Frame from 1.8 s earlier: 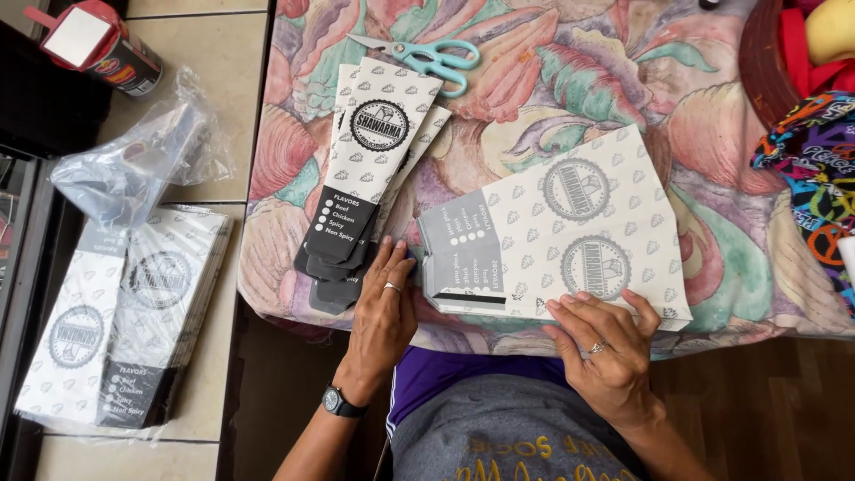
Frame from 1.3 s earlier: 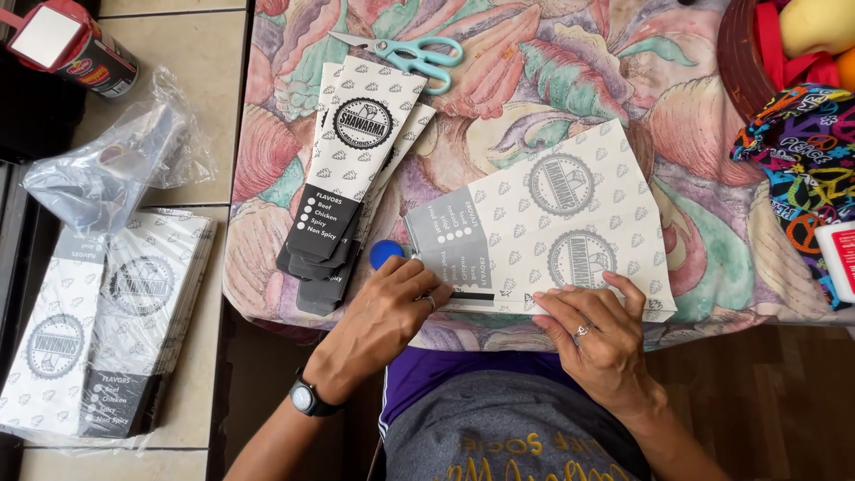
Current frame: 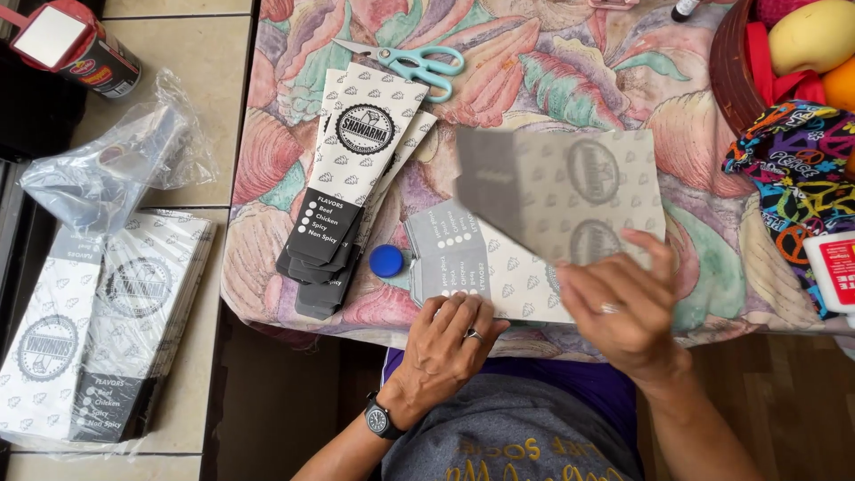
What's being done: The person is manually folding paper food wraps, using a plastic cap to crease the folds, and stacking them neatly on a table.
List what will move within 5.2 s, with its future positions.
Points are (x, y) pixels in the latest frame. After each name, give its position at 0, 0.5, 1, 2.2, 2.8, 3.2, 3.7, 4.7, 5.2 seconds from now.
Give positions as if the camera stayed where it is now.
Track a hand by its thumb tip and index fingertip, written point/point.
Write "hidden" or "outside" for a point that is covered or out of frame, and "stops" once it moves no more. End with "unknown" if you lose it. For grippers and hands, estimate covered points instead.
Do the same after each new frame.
printed shawarma paper wrap: (558, 200) (538, 237) (533, 247) (545, 269) (550, 264) (549, 264) (548, 262) stops
left hand: (508, 320)/(490, 306) (521, 318)/(497, 275) (518, 317)/(496, 276) (457, 272)/(468, 265) stops
right hand: (562, 266)/(564, 277) (543, 214)/(545, 203) (544, 178)/(552, 184) (620, 311)/(617, 307) (632, 305)/(630, 301) (630, 301)/(626, 297) (625, 300)/(626, 294) (629, 295)/(624, 292) (623, 294)/(622, 288)

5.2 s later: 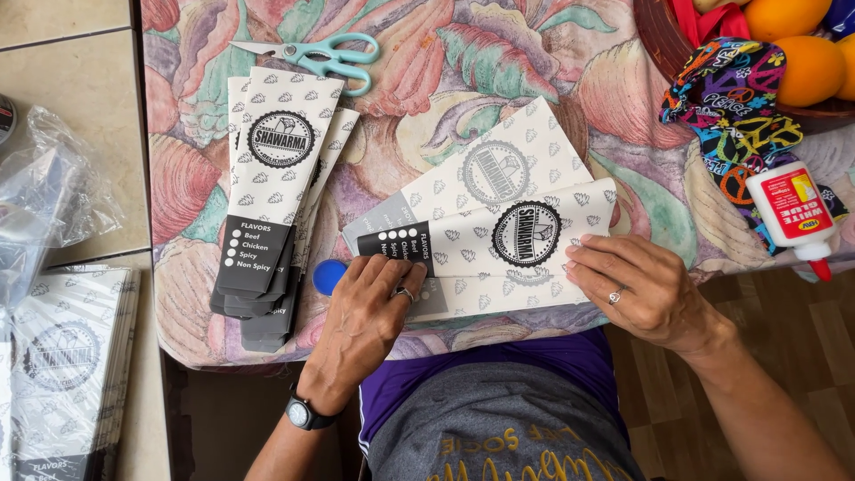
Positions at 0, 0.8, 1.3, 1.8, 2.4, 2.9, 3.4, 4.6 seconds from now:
blue plastic cap: (330, 277) (330, 277) (330, 277) (330, 277) (323, 280) (405, 235) (465, 209) (404, 227)
printed shawarma paper wrap: (492, 244) (489, 248) (487, 254) (485, 258) (518, 239) (475, 257) (461, 257) (478, 261)
left hand: (404, 275)/(417, 267) (411, 286)/(421, 292) (407, 275)/(438, 260) (507, 335)/(500, 264) (478, 290)/(462, 263) (460, 308)/(492, 262) (454, 310)/(494, 268) (430, 318)/(495, 273)
right hand: (573, 271)/(570, 266) (577, 266)/(581, 266) (585, 282)/(581, 281) (580, 300)/(566, 283) (334, 302)/(310, 287) (416, 251)/(393, 237) (482, 227)/(455, 222) (400, 251)/(386, 239)

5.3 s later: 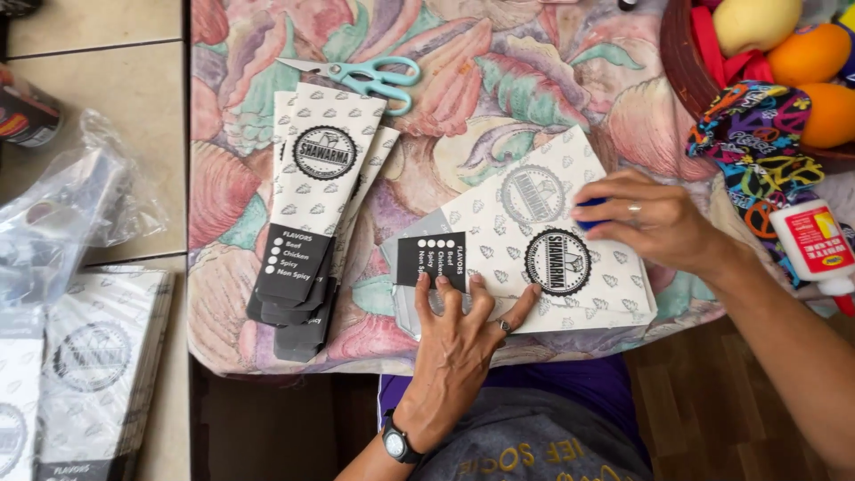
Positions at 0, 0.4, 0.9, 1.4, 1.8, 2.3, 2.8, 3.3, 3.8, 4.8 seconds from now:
blue plastic cap: (590, 212) (395, 243) (675, 222) (669, 223) (676, 220) stops
printed shawarma paper wrap: (526, 269) (538, 268) (523, 268) (506, 213) (300, 200) (305, 216) stops
printed shawarma paper wrap: (521, 196) (521, 196) (521, 196) (521, 196) (521, 196) (521, 196) (521, 196) (512, 245) stops
left hand: (471, 323)/(536, 289) (511, 350)/(533, 286) (454, 310)/(526, 272) (440, 246)/(454, 237) (266, 247)/(262, 243) (333, 280)/(288, 243) (391, 283)/(343, 255) (440, 344)/(396, 272) (440, 343)/(405, 283) (443, 339)/(417, 306)
right hand: (585, 236)/(576, 215) (402, 275)/(382, 260) (669, 227)/(676, 208) (662, 235)/(671, 210) (671, 226)/(678, 207) (669, 241)/(691, 220) (606, 310)/(614, 284) (621, 325)/(652, 289) (638, 326)/(649, 311) (623, 321)/(649, 303)

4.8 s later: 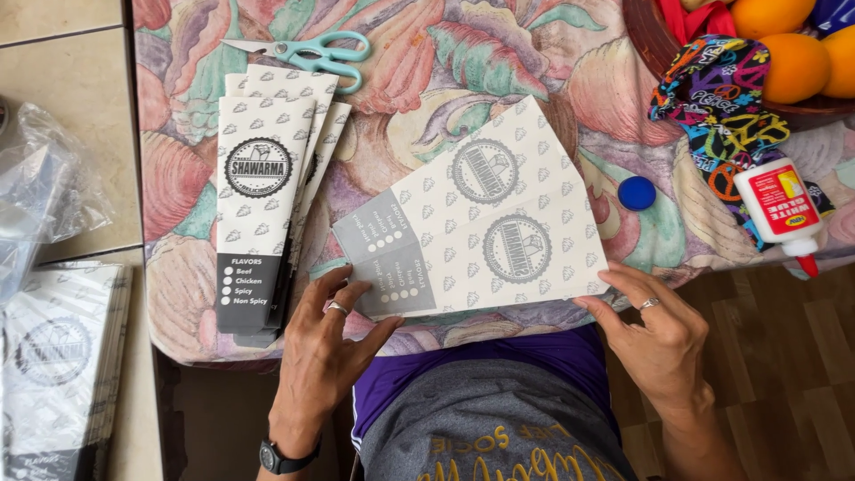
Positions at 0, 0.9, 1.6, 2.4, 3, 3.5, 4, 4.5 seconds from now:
left hand: (396, 318)/(365, 286) (397, 320)/(364, 286) (399, 316)/(369, 289) (407, 312)/(368, 287) (406, 301)/(394, 303) (394, 307)/(386, 309) (391, 310)/(382, 308) (381, 302)/(373, 308)
right hand: (579, 294)/(602, 275) (504, 295)/(504, 290) (502, 298)/(500, 298) (501, 290)/(507, 291) (491, 305)/(497, 291) (496, 290)/(498, 291) (442, 303)/(443, 306) (442, 292)/(450, 298)

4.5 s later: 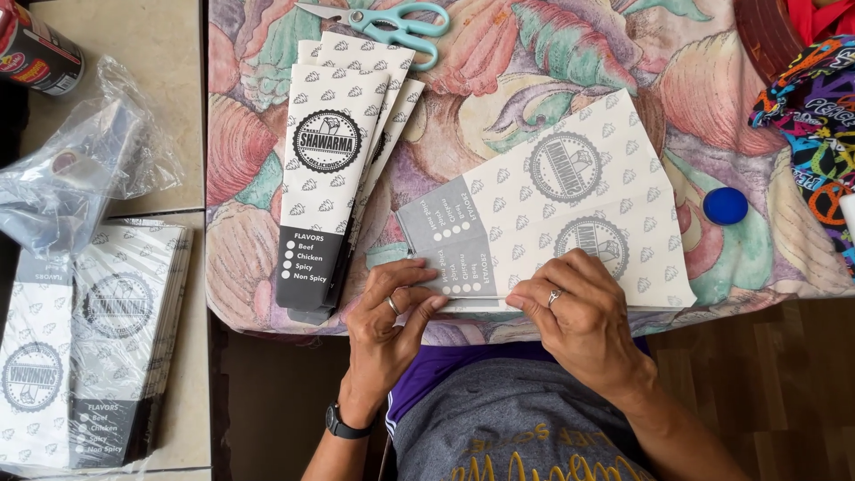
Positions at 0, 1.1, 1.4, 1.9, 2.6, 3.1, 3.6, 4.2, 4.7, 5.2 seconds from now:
blue plastic cap: (724, 206) (724, 206) (724, 206) (724, 206) (724, 206) (724, 206) (724, 206) (724, 206) (724, 206) (596, 294)
left hand: (447, 294)/(438, 300) (433, 282)/(422, 289) (474, 302)/(470, 297) (458, 336)/(488, 292) (473, 329)/(525, 294) (454, 321)/(537, 298) (459, 320)/(548, 294) (447, 323)/(542, 294) (450, 323)/(544, 296) (461, 321)/(543, 294)
right hand: (510, 291)/(517, 297) (507, 283)/(515, 289) (507, 283)/(514, 289) (554, 290)/(566, 295) (553, 289)/(584, 289) (596, 290)/(607, 289) (616, 292)/(633, 288) (635, 285)/(671, 279) (705, 225)/(737, 215) (585, 312)/(587, 285)

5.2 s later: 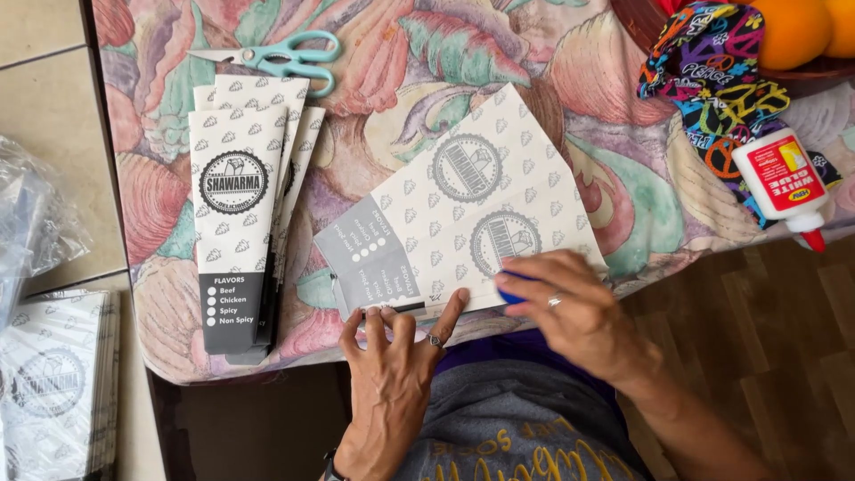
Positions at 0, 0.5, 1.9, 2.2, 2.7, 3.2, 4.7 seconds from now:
blue plastic cap: (513, 286) (517, 292) (418, 307) (406, 299) (421, 313) (308, 319) (283, 292)
printed shawarma paper wrap: (460, 218) (457, 220) (453, 227) (453, 224) (449, 222) (451, 221) (443, 228)
left hand: (394, 334)/(461, 296) (401, 333)/(461, 296) (414, 311)/(394, 306) (412, 304)/(398, 296) (456, 323)/(422, 328) (334, 320)/(308, 316) (359, 321)/(373, 311)
right hand: (505, 305)/(496, 280) (506, 313)/(501, 289) (418, 331)/(403, 287) (404, 312)/(390, 277) (462, 306)/(458, 296) (467, 304)/(461, 301) (459, 308)/(452, 298)

